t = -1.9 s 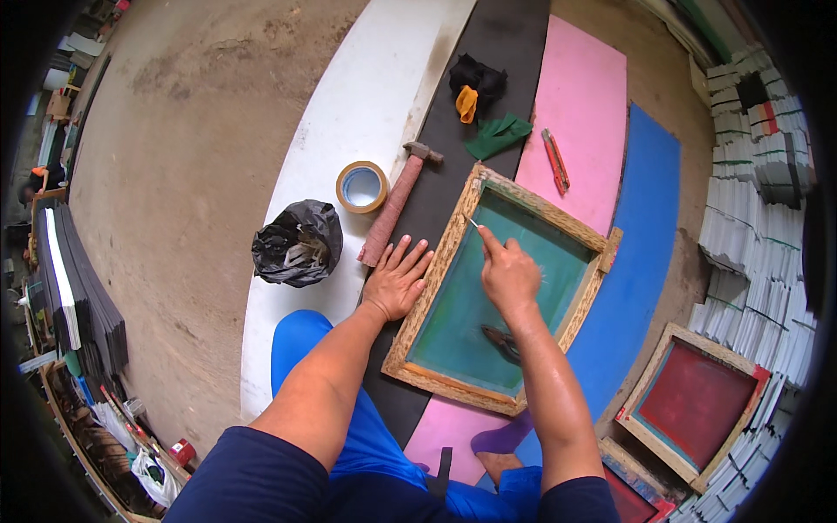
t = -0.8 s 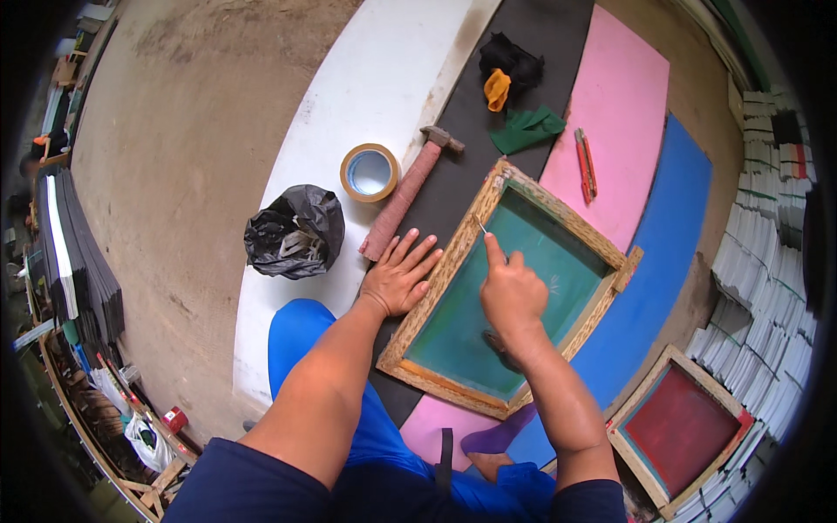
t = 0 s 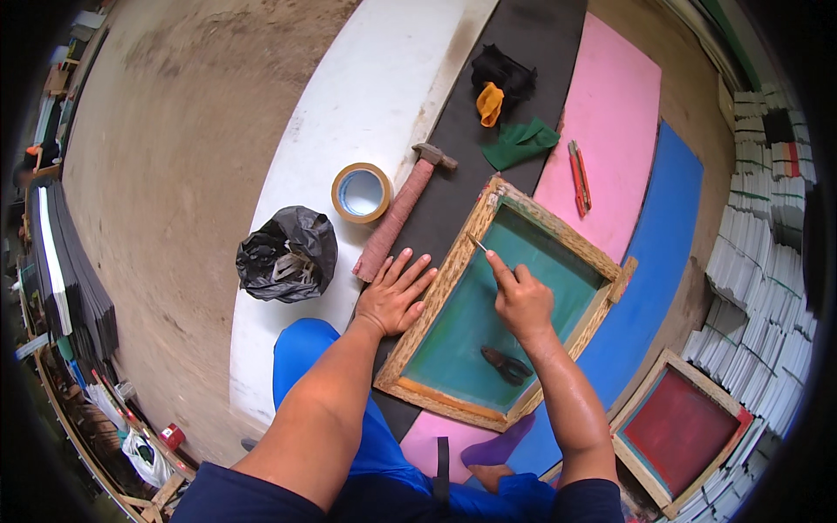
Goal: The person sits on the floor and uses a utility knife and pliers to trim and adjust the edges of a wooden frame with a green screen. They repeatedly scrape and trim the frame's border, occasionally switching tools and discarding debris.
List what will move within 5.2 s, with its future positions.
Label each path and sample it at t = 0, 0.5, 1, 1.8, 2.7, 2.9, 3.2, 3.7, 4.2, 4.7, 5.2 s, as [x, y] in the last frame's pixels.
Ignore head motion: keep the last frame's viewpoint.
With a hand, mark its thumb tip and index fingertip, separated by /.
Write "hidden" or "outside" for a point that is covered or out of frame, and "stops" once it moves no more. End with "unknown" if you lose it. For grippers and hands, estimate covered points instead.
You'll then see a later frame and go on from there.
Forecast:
right hand: [501, 280]/[492, 257] [493, 272]/[489, 250] [497, 273]/[489, 250] [498, 259]/[492, 238] [501, 278]/[496, 256] [500, 278]/[496, 256] [500, 280]/[496, 258] [500, 280]/[494, 257] [498, 277]/[494, 253] [497, 271]/[493, 247] [497, 270]/[491, 249]

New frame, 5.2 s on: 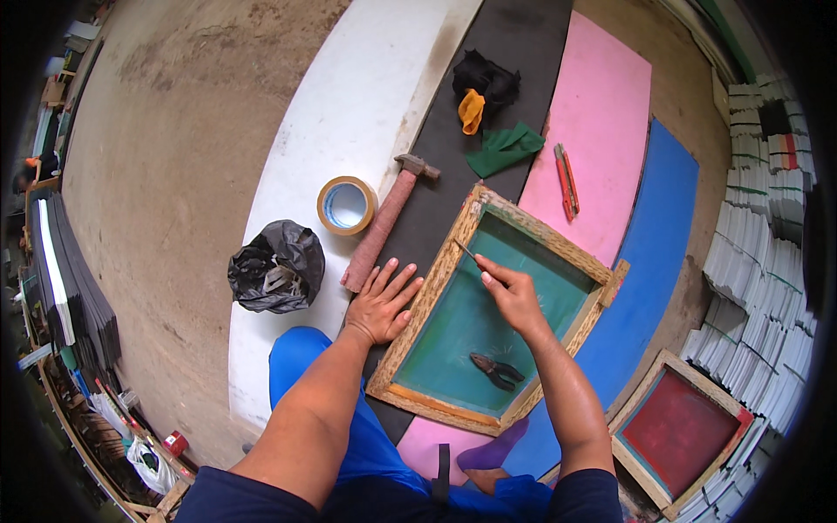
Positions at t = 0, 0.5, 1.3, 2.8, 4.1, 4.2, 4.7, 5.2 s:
red-handled screwdriver: [472, 255] [473, 256] [473, 248] [472, 243] [479, 248] [477, 247] [476, 243] [486, 240]
right hand: [483, 278]/[477, 257] [493, 270]/[481, 258] [484, 282]/[476, 252] [490, 266]/[488, 244] [499, 278]/[487, 256] [494, 278]/[483, 254] [491, 272]/[490, 247] [496, 267]/[493, 245]

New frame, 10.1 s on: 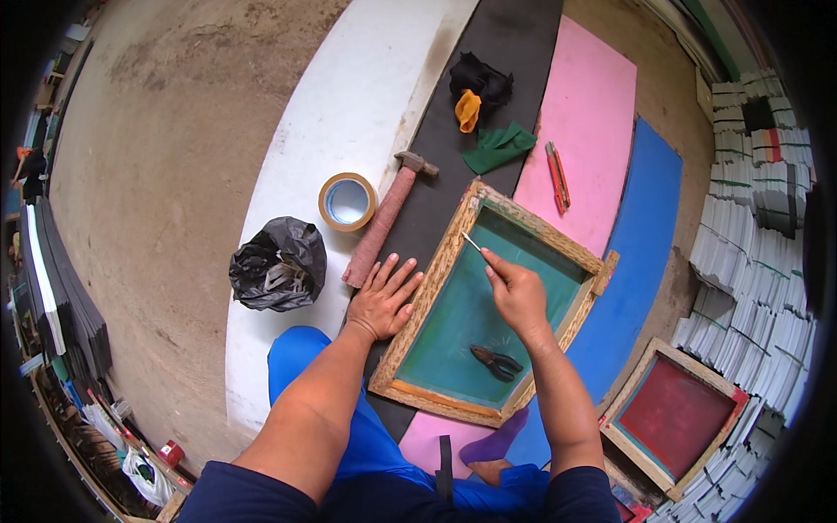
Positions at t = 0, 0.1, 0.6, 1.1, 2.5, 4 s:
right hand: [489, 270]/[486, 249] [488, 272]/[483, 254] [482, 277]/[477, 255] [483, 267]/[477, 248] [488, 257]/[484, 240] [483, 251]/[480, 232]

